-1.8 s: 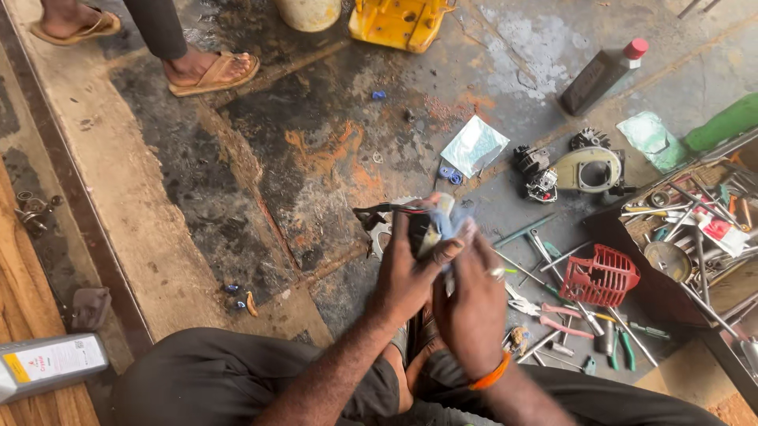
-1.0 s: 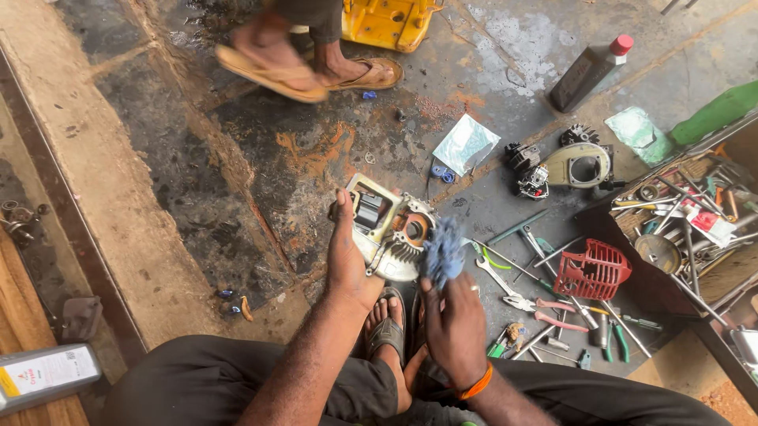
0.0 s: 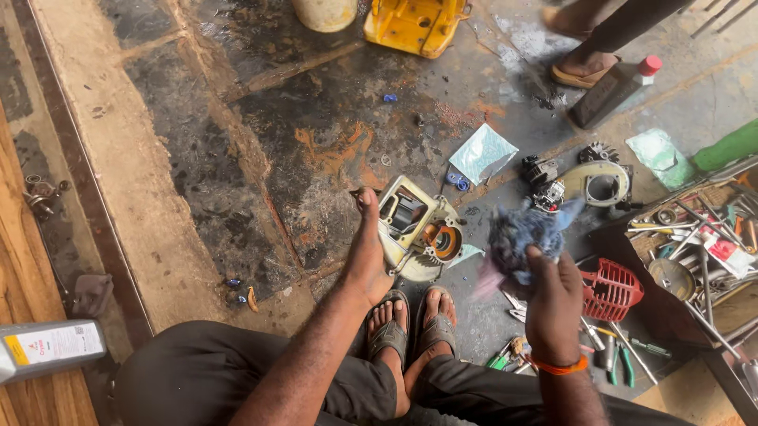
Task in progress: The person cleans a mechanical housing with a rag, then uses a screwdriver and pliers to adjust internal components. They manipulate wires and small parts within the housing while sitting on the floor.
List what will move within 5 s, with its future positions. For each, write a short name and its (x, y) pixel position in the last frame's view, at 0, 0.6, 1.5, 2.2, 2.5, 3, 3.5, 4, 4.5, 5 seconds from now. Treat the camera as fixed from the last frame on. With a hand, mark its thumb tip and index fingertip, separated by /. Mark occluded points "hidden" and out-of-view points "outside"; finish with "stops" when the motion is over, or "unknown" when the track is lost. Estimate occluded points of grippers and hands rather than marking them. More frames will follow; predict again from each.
cream and grey engine housing with ignition coil: (417, 231) (430, 234) (442, 253) (447, 255) (433, 252) (420, 240) (376, 239) (386, 236) stops
blue and pink rag: (525, 240) (428, 271) (462, 284) (452, 279) (469, 273) (581, 262) (514, 266) (506, 269) (499, 273) (493, 277)
left hand: (364, 196)/(405, 198) (428, 233)/(445, 227) (438, 243)/(450, 237) (434, 235)/(445, 240) (410, 220)/(423, 215) (379, 202)/(406, 207) (327, 222)/(346, 229) (340, 216)/(356, 223) (359, 228)/(368, 239) (361, 269)/(379, 292)
right hand: (513, 266)/(503, 261) (438, 309)/(446, 278) (491, 290)/(469, 281) (424, 310)/(436, 283) (464, 293)/(468, 268) (600, 247)/(569, 237) (530, 247)/(510, 242) (519, 252)/(500, 246) (515, 256)/(493, 256) (505, 267)/(485, 266)

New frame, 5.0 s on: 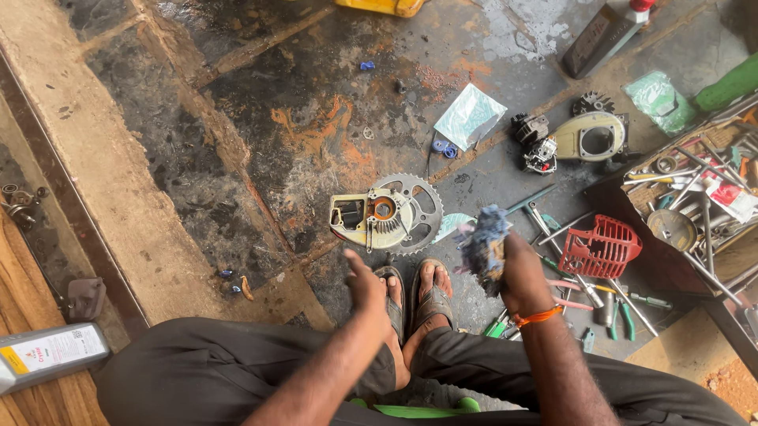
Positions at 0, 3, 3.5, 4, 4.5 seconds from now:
blue and pink rag: (486, 244) (518, 297) stops
small blue and white wrapper: hidden hidden (419, 291) (394, 287) (370, 284)
left hand: (350, 247)/(372, 269) (354, 269)/(334, 227) (412, 274)/(412, 266) (371, 264)/(368, 267) (330, 254)/(340, 260)

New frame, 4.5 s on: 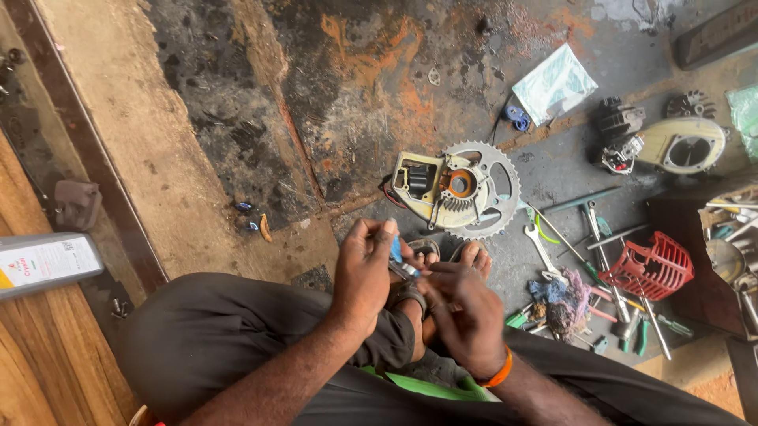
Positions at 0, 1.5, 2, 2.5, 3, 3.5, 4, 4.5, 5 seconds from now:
small blue and white wrapper: (396, 250) (226, 92) stops
small steel ball bearing: (407, 271) (461, 187) (458, 188) (461, 186) (461, 189) (461, 188) (454, 194) stops
left hand: (391, 227)/(398, 235) (399, 220)/(360, 191) (422, 228)/(392, 199) (448, 178)/(384, 146) (445, 183)/(381, 152) (441, 186)/(373, 145) (440, 192)/(380, 143) (441, 203)/(383, 148) (440, 190)/(389, 142)
right hand: (426, 287)/(431, 276) (464, 182)/(465, 173) (461, 186)/(471, 177) (465, 181)/(486, 163) (461, 185)/(470, 168) (457, 193)/(466, 166) (449, 204)/(468, 172) (449, 205)/(467, 172) (450, 189)/(463, 166)

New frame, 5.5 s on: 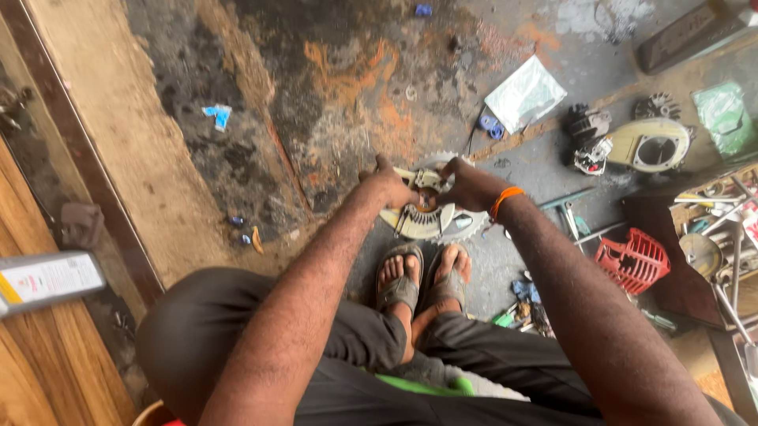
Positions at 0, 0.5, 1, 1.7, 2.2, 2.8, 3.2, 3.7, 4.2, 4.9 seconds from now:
cream and grey engine housing with ignition coil: (418, 204) (418, 204) (414, 198) (418, 197) (416, 196) (423, 202) (487, 237) (497, 227) (456, 202) (450, 199)
left hand: (419, 201)/(372, 154) (413, 183)/(373, 146) (401, 183)/(380, 170) (405, 182)/(383, 170) (401, 182)/(383, 169) (414, 168)/(399, 151) (520, 202)/(495, 163) (411, 178)/(431, 193) (424, 190)/(424, 190) (412, 182)/(397, 181)
right hand: (431, 203)/(448, 175) (439, 193)/(451, 175) (452, 222)/(430, 193) (452, 219)/(432, 188) (446, 218)/(432, 193) (452, 240)/(483, 198) (513, 241)/(476, 221) (508, 244)/(483, 224) (479, 223)/(472, 210) (674, 294)/(664, 266)

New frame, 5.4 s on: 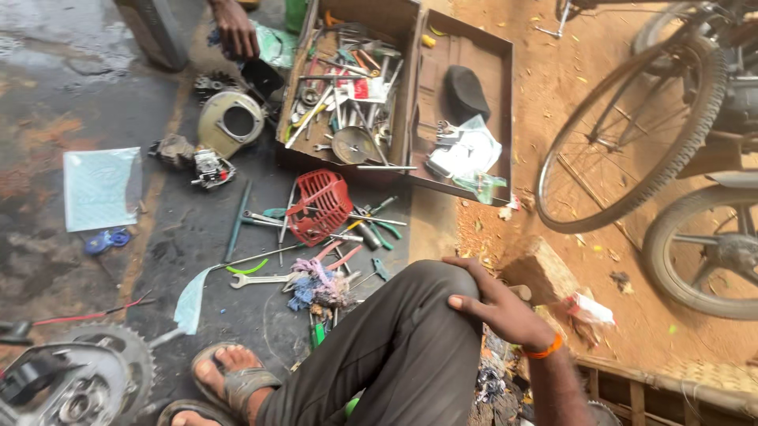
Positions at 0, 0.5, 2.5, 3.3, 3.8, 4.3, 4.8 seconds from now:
cream and grey engine housing with ignition coil: (65, 379) (75, 367) (75, 367) (90, 349) (72, 384) (108, 395) (118, 396)
small black ring seal: hidden hidden hidden (98, 360) (94, 396) (123, 415) (130, 417)
right hand: (448, 299)/(442, 261) (492, 182)/(503, 185) (307, 189)/(299, 183) (93, 365)/(97, 351) (89, 397)/(108, 339) (129, 413)/(139, 361) (133, 421)/(132, 363)

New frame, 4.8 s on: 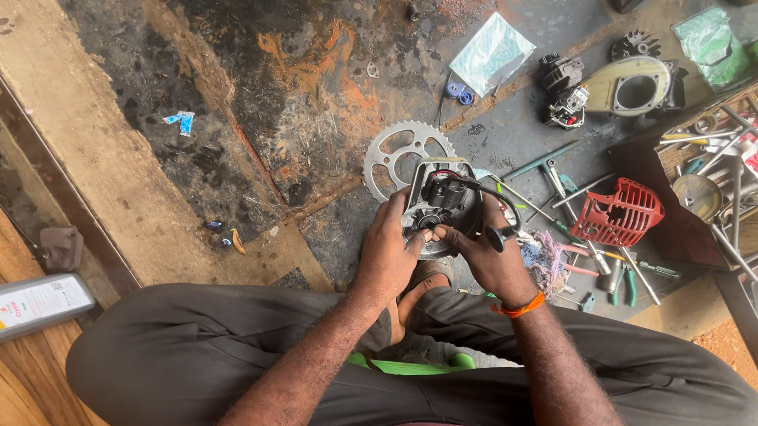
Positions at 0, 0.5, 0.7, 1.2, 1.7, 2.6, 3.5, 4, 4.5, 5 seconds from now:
cream and grey engine housing with ignition coil: (443, 208) (441, 211) (437, 208) (426, 188) (430, 197) (427, 203) (424, 201) (431, 194) (436, 196) (406, 173)
small black ring seal: (429, 225) (428, 226) (424, 223) (418, 207) (417, 215) hidden hidden (421, 209) (407, 197) (396, 186)
left hand: (427, 234)/(410, 188) (423, 234)/(403, 196) (423, 229)/(404, 188) (414, 210)/(390, 171) (408, 219)/(392, 182) (410, 212)/(393, 184) (407, 207)/(392, 186) (410, 197)/(398, 177) (418, 209)/(406, 178) (393, 182)/(375, 157)
right hand: (436, 230)/(457, 197) (431, 231)/(454, 208) (432, 228)/(452, 205) (424, 212)/(444, 208) (421, 222)/(455, 203) (419, 215)/(450, 210) (423, 211)/(441, 208) (442, 206)/(440, 187) (427, 211)/(452, 199) (449, 213)/(453, 197)

